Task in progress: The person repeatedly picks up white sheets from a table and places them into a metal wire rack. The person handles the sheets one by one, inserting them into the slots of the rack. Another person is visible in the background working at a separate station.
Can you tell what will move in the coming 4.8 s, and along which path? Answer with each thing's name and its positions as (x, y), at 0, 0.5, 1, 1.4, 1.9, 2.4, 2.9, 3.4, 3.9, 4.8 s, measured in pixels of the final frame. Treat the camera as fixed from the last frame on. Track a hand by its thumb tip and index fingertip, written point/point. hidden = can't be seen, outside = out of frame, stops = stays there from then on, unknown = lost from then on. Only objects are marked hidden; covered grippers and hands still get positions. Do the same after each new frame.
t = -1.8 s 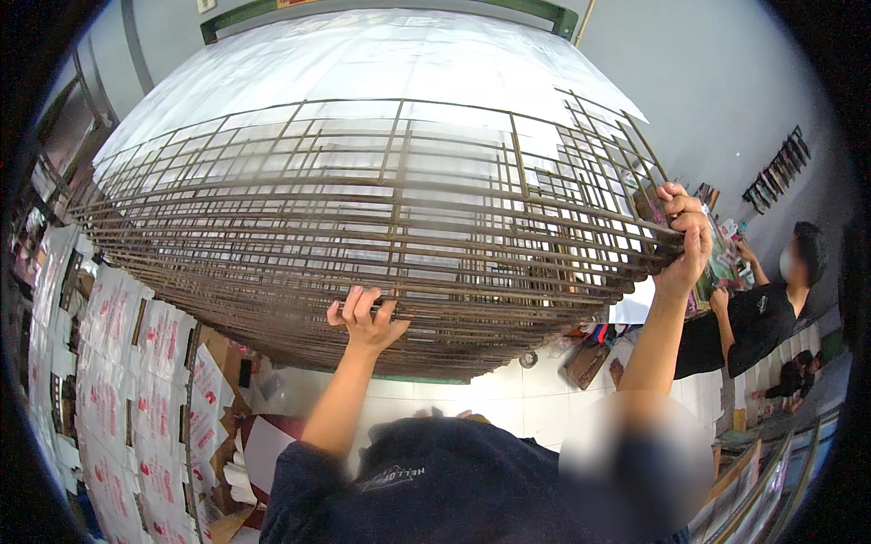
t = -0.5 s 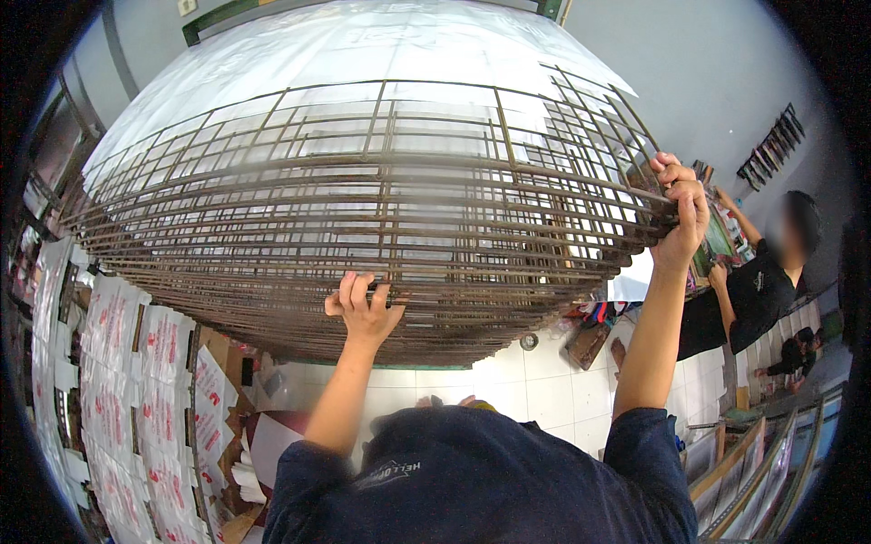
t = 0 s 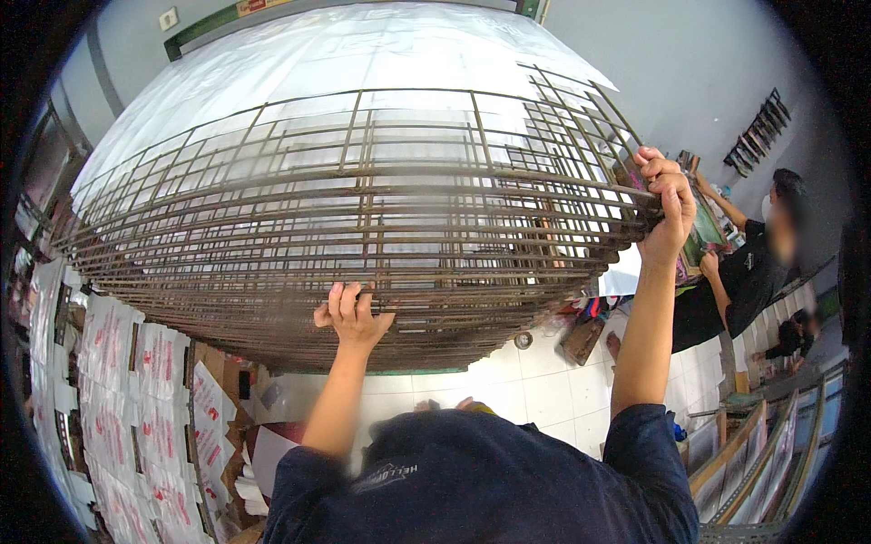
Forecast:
stack of hinged metal wire trays: (365, 228) (363, 228) (363, 228) (363, 228) (366, 228) (364, 228) (367, 228) (362, 226) (385, 234) (360, 239)
left hand: (391, 296)/(368, 294) (390, 295)/(369, 297) (379, 299)/(368, 299) (376, 302)/(367, 299) (373, 308)/(369, 292) (373, 303)/(367, 286) (366, 302)/(370, 288) (368, 302)/(368, 288) (365, 305)/(345, 279) (455, 389)/(451, 377)
right hand: (665, 186)/(652, 192) (667, 187)/(653, 191) (667, 186)/(653, 189) (666, 186)/(652, 189) (665, 183)/(651, 188) (664, 185)/(651, 190) (665, 183)/(653, 188) (668, 186)/(656, 187) (637, 324)/(645, 318) (613, 439)/(615, 438)

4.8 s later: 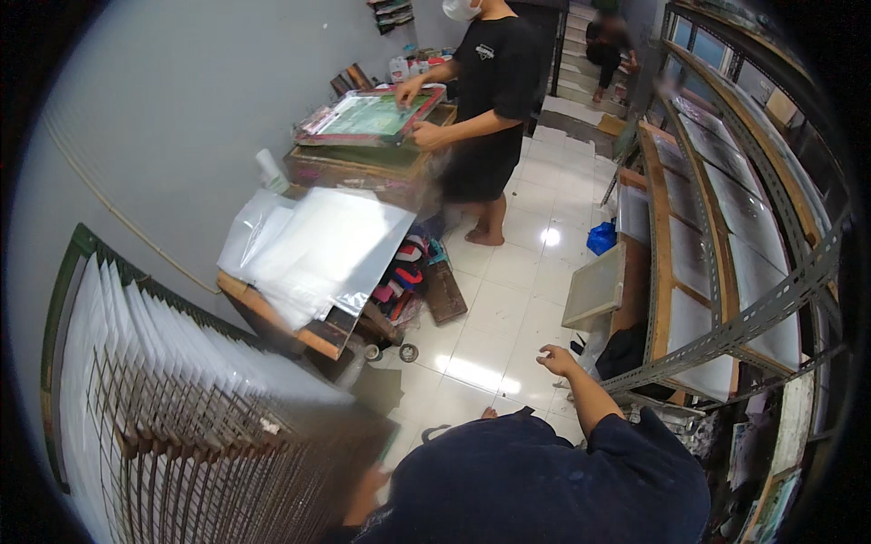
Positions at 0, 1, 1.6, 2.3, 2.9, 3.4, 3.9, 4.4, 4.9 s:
left hand: (385, 469)/(376, 463) (420, 329)/(411, 323) (408, 333)/(401, 332) (463, 280)/(448, 279) (465, 270)/(454, 269) (490, 230)/(481, 230) (500, 199)/(490, 199) (525, 197)/(515, 199) (518, 149)/(511, 150)
right hand: (537, 361)/(542, 351) (580, 324)/(586, 324) (573, 348)/(574, 353) (600, 285)/(599, 284) (603, 272)/(604, 274) (606, 254)/(609, 257) (604, 201)/(605, 203) (626, 56)/(628, 53) (631, 49)/(631, 48)

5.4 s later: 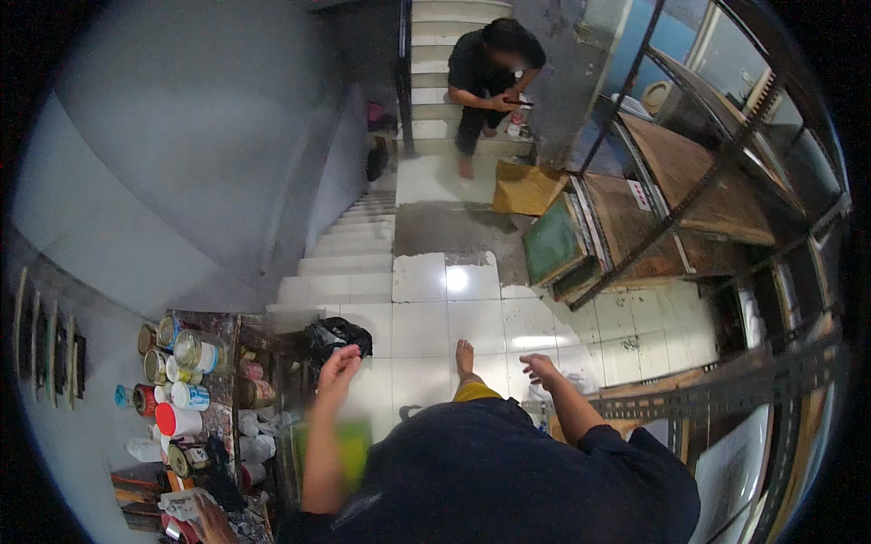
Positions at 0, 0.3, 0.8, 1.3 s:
left hand: (358, 361)/(358, 350) (405, 338)/(407, 332) (375, 446)/(372, 439) (383, 408)/(371, 415)
right hand: (520, 358)/(521, 362) (535, 313)/(538, 309) (509, 294)/(510, 293) (498, 275)/(500, 276)

